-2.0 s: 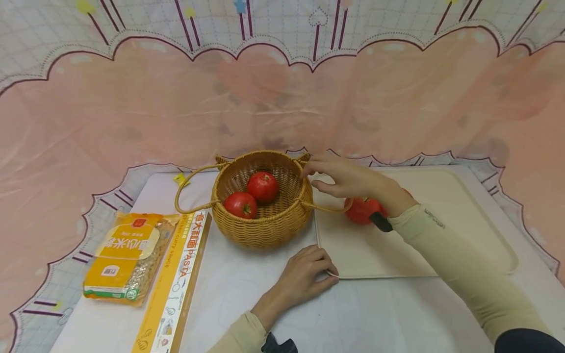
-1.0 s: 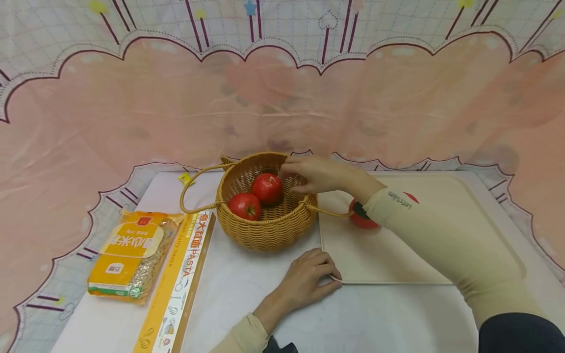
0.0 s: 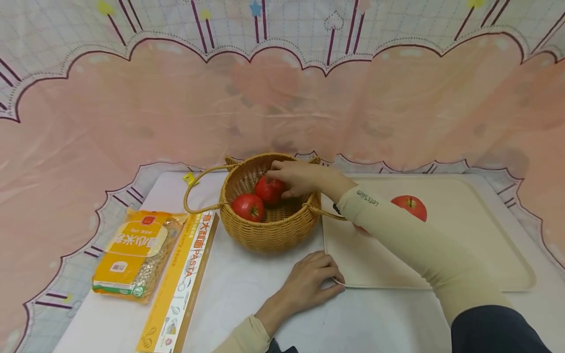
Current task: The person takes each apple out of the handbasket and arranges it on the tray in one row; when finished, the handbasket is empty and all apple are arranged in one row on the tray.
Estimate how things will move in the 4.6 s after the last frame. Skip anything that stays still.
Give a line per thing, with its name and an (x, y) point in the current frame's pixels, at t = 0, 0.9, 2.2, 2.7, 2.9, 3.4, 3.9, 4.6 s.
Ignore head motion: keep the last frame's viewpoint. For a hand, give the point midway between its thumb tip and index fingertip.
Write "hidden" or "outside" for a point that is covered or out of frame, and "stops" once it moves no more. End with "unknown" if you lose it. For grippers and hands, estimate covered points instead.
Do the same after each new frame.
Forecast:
red apple: (270, 189) (268, 192) (279, 205) (278, 203) (275, 201) (276, 196) (278, 192) (286, 188)
right hand: (269, 191) (259, 195) (270, 209) (268, 207) (265, 206) (267, 204) (267, 199) (271, 194)

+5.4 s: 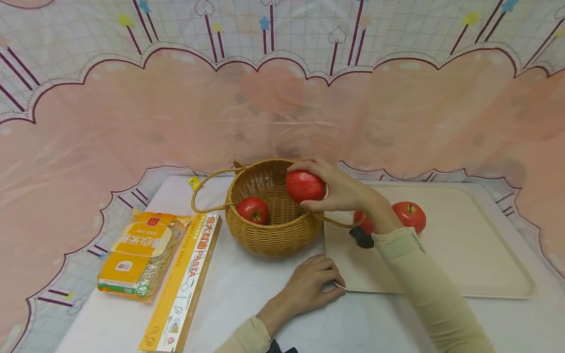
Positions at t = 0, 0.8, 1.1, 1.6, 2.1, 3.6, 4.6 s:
red apple: (305, 186) (337, 193) (347, 198) (366, 201) (379, 197) (418, 195) (437, 197)
right hand: (290, 189) (323, 193) (333, 196) (353, 198) (370, 190) (408, 189) (429, 188)

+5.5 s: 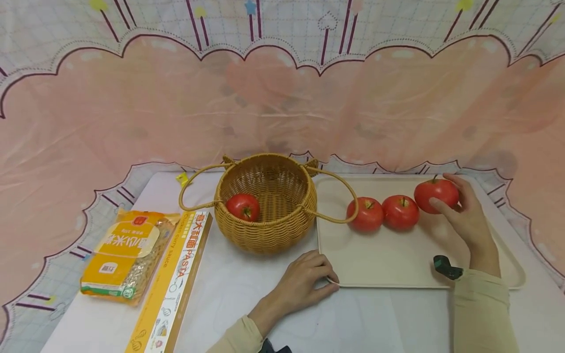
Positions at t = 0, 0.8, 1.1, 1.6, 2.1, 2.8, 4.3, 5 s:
red apple: (437, 196) (435, 206) (435, 208) stops
right hand: (431, 188) (432, 202) (432, 201) (429, 202) (431, 196) (422, 183) (354, 189) (314, 195)

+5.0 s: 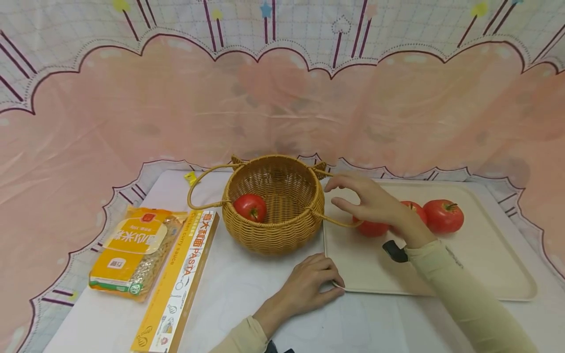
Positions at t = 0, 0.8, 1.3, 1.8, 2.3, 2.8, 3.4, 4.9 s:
red apple: (250, 208) (250, 208) (250, 208) (250, 208) (250, 208) (252, 204) (252, 200) (266, 208)
right hand: (323, 198) (298, 200) (276, 205) (276, 210) (263, 214) (251, 214) (250, 214) (259, 219)

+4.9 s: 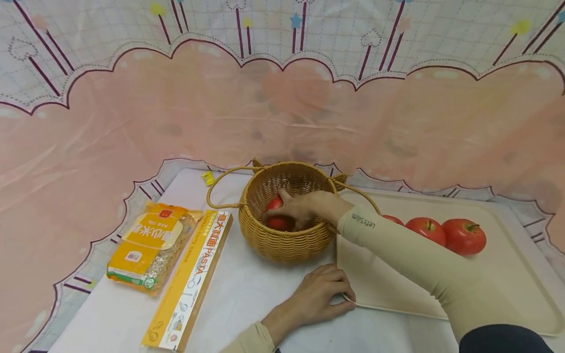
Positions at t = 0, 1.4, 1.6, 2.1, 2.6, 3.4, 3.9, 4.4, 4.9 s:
red apple: (280, 215) (288, 212) (290, 206) (293, 197) (306, 192) (323, 188) (349, 197) (373, 212) (391, 218)
right hand: (273, 225) (274, 219) (275, 217) (278, 204) (291, 200) (309, 195) (337, 199) (362, 211) (376, 215)

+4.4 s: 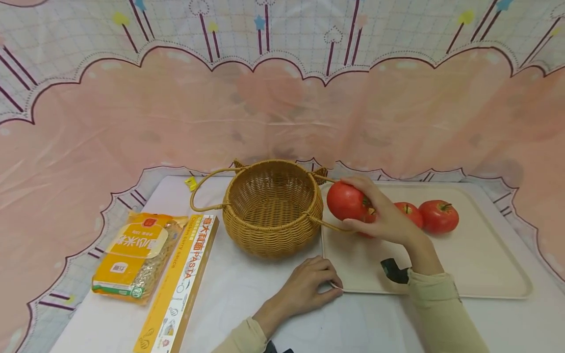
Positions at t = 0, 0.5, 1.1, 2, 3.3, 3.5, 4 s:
red apple: (349, 201) (366, 206) (382, 201) (404, 196) (444, 190) (448, 190) (466, 191)
right hand: (338, 201) (352, 204) (367, 198) (390, 190) (434, 179) (439, 179) (457, 180)

